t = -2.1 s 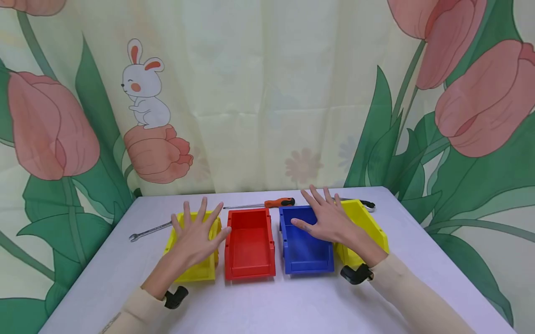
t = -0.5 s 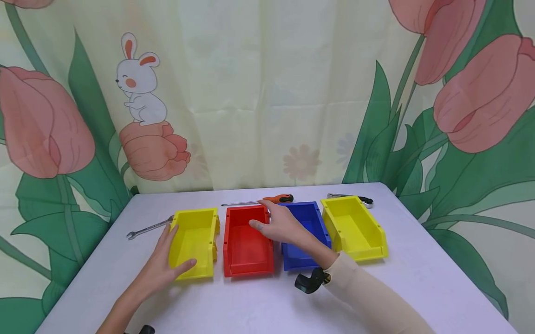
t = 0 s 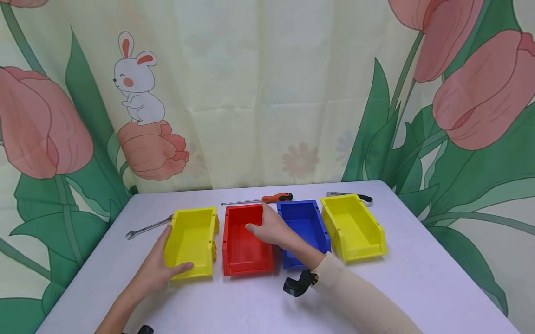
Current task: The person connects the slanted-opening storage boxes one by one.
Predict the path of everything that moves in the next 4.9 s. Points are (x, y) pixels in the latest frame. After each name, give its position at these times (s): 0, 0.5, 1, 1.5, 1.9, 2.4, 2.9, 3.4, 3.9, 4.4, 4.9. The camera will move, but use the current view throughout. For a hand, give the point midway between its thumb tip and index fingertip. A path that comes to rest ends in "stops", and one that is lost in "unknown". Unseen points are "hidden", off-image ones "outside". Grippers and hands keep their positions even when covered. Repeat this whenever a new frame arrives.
red plastic storage bin: (248, 240) (248, 240) (247, 240) (245, 239) (243, 235) (239, 229) (235, 223) (236, 222) (236, 225) stops
right hand: (255, 215) (264, 217) (265, 221) (263, 218) (259, 211) (258, 206) (255, 201) (256, 201) (255, 203) (255, 203) (241, 199)

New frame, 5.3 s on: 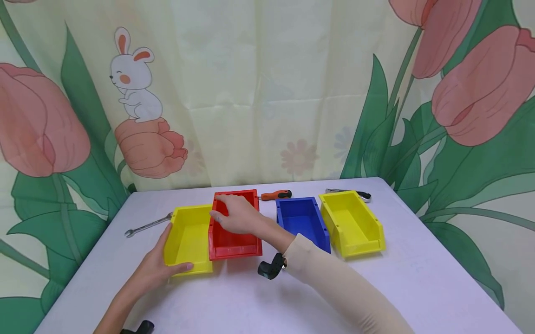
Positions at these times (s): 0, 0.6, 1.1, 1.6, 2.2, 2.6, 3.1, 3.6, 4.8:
right hand: (215, 208) (212, 214) (211, 215) (211, 216) (211, 218) (211, 219) stops

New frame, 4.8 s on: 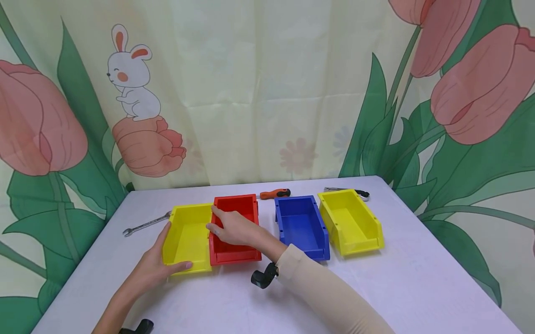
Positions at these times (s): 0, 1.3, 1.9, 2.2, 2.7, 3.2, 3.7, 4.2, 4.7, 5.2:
left hand: (183, 243) (182, 243) (183, 242) (183, 242) (182, 242) (182, 242) (185, 231) (212, 233) (221, 240) (221, 241)
right hand: (212, 221) (213, 224) (213, 224) (213, 225) (213, 226) (220, 220) (269, 202) (311, 200) (316, 212) (319, 212)

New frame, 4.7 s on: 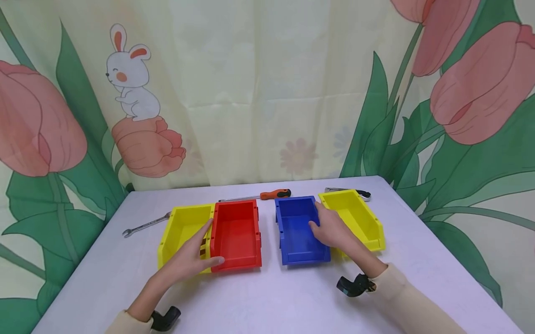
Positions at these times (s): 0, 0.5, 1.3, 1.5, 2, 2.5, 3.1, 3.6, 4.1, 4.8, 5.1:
blue plastic storage bin: (303, 230) (302, 230) (299, 225) (297, 223) (289, 219) (284, 216) stops
right hand: (316, 212) (320, 212) (318, 207) (316, 204) (308, 198) (303, 196) (300, 198) (299, 199) (286, 196) (259, 200) (257, 201)

